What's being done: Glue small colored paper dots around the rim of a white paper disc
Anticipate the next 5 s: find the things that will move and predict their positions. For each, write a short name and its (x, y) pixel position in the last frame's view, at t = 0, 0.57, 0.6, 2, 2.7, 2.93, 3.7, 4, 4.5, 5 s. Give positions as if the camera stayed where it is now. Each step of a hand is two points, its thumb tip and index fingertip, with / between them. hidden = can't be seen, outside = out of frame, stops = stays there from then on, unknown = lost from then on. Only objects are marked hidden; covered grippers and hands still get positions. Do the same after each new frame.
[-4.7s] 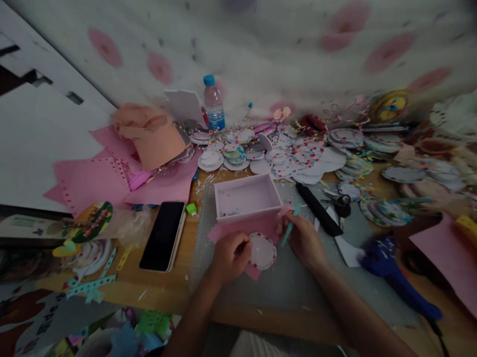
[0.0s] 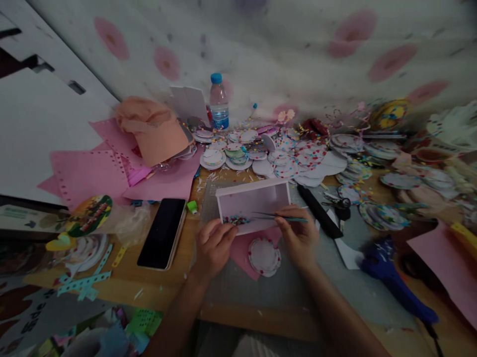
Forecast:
shallow white cardboard box: (253, 206) (254, 207) (254, 207) (255, 207) (254, 207) (254, 207) (255, 208) (255, 207) (249, 199) (248, 197)
teal tweezers: (282, 217) (276, 220) (276, 220) (275, 220) (277, 219) (270, 220) (264, 223) (265, 223) (298, 213) (302, 281)
small red paper dot: hidden hidden hidden hidden hidden hidden hidden hidden (266, 208) (259, 280)
left hand: (231, 233)/(239, 229) (233, 233)/(240, 231) (233, 234)/(240, 231) (233, 234)/(241, 232) (233, 235)/(241, 231) (233, 235)/(241, 232) (236, 238)/(243, 234) (236, 238)/(244, 234) (230, 224)/(237, 215) (257, 284)/(261, 283)
right hand: (276, 217)/(279, 216) (271, 222)/(280, 220) (271, 221)/(280, 220) (272, 219)/(278, 219) (275, 219)/(283, 216) (270, 222)/(276, 218) (265, 223)/(268, 224) (267, 224)/(271, 225) (302, 212)/(316, 215) (313, 279)/(331, 286)

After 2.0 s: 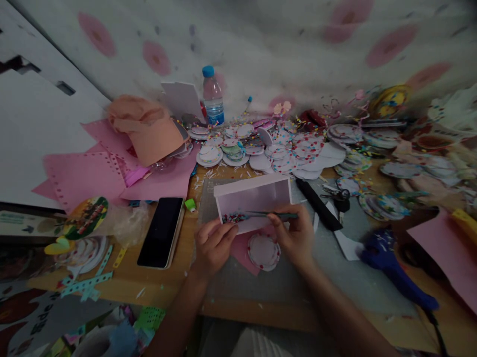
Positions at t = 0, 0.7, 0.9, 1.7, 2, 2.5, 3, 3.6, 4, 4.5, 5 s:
shallow white cardboard box: (253, 203) (252, 203) (252, 203) (253, 204) (253, 203) (247, 195) stops
teal tweezers: (272, 215) (274, 214) (267, 216) (261, 218) (263, 218) (295, 207) (299, 275) (299, 320) (298, 291) (299, 257) (303, 265)
small red paper dot: hidden hidden hidden hidden hidden (262, 203) (255, 277) (252, 261) (251, 252) (249, 244) (258, 247)
left hand: (232, 231)/(239, 228) (231, 232)/(239, 228) (231, 232)/(239, 228) (234, 235)/(241, 231) (234, 235)/(242, 230) (228, 221)/(234, 212) (253, 281)/(258, 279) (251, 310)/(256, 317) (240, 276)/(242, 275) (242, 241)/(245, 241) (255, 247)/(259, 250)
right hand: (269, 214)/(275, 214) (272, 214)/(281, 211) (267, 217)/(273, 214) (262, 219)/(265, 220) (265, 219)/(269, 220) (299, 206)/(313, 208) (309, 273)/(328, 279) (294, 319)/(298, 316) (299, 285)/(290, 280) (283, 250)/(291, 248) (287, 257)/(299, 258)

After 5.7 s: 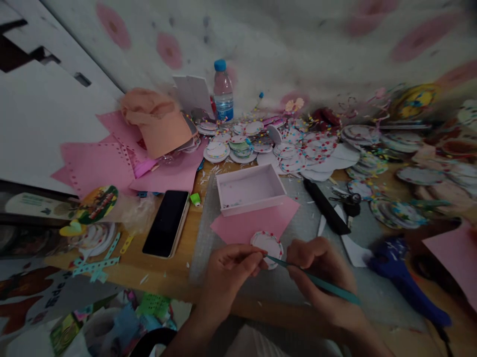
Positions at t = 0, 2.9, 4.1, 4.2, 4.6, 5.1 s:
teal tweezers: (312, 279) (238, 251) stops
blue hot glue gun: (402, 279) (336, 225) (297, 226) stops
small red paper dot: (264, 254) hidden (254, 226) stops
left hand: (261, 253)/(264, 254) (254, 233)/(244, 249) (254, 234)/(235, 244) stops
right hand: (294, 268)/(307, 273) (319, 235)/(319, 238) (291, 235)/(293, 237) stops

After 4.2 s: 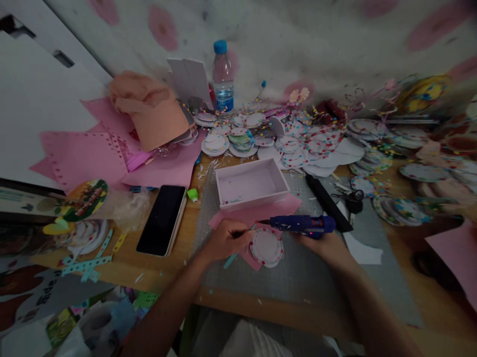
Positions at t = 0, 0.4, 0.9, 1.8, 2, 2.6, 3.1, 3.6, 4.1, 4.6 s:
teal tweezers: (239, 246) (239, 246) (239, 247) (239, 246) (239, 246) (239, 246) (235, 248) (236, 253) (269, 287) (318, 235)
blue hot glue gun: (300, 224) (299, 225) (299, 225) (298, 225) (298, 225) (298, 226) (340, 238) (395, 272) (401, 276) (401, 276)
small red paper dot: (255, 224) (255, 224) (255, 224) (256, 224) (256, 224) (256, 224) (257, 227) (258, 230) (260, 234) (281, 217)
left hand: (254, 232)/(235, 242) (254, 233)/(236, 243) (254, 233)/(236, 243) (254, 234)/(234, 242) (253, 234)/(235, 241) (254, 233)/(235, 242) (250, 230)/(238, 244) (246, 231)/(243, 250) (266, 248)/(258, 274) (249, 236)/(249, 247)
right hand: (292, 233)/(295, 236) (292, 233)/(294, 235) (293, 233)/(294, 235) (294, 233)/(296, 237) (293, 233)/(297, 237) (294, 234)/(296, 239) (331, 250)/(332, 237) (393, 280)/(414, 268) (270, 275)/(263, 280) (301, 227)/(314, 235)

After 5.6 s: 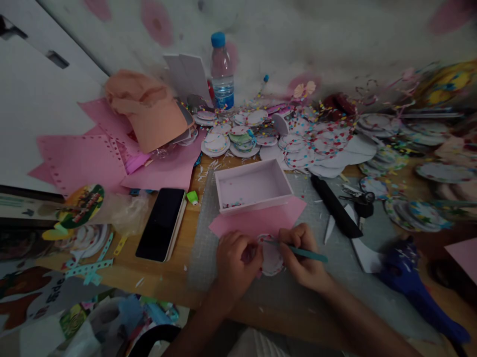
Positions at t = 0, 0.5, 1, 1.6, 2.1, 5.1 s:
teal tweezers: (297, 250) (294, 251) (300, 240) (302, 235) (297, 236) (309, 224)
white paper disc with dotted rim: (270, 255) (268, 255) (269, 254) (266, 250) (266, 250) (261, 249)
left hand: (258, 245)/(257, 250) (259, 246)/(258, 250) (258, 244)/(258, 246) (254, 242)/(256, 241) (254, 241)/(256, 241) (260, 273)/(258, 250)
right hand: (283, 242)/(296, 249) (282, 244)/(295, 251) (293, 236)/(299, 234) (289, 238)/(284, 237) (284, 239)/(280, 241) (295, 225)/(287, 222)

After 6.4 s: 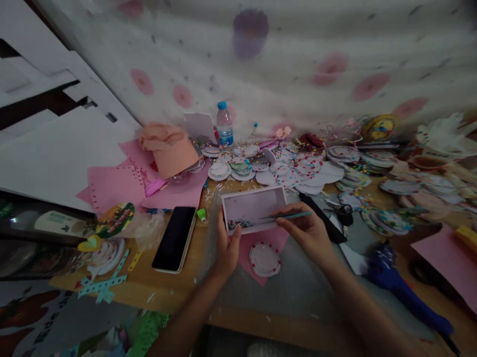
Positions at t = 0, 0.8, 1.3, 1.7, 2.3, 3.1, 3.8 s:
teal tweezers: (285, 217) (281, 223) (281, 221) (283, 220) (282, 220) (283, 214) (269, 215)
right hand: (279, 220)/(282, 213) (275, 224)/(275, 220) (276, 223)/(277, 219) (278, 221)/(278, 217) (277, 221)/(278, 217) (276, 213)/(277, 213) (265, 214)/(274, 210)

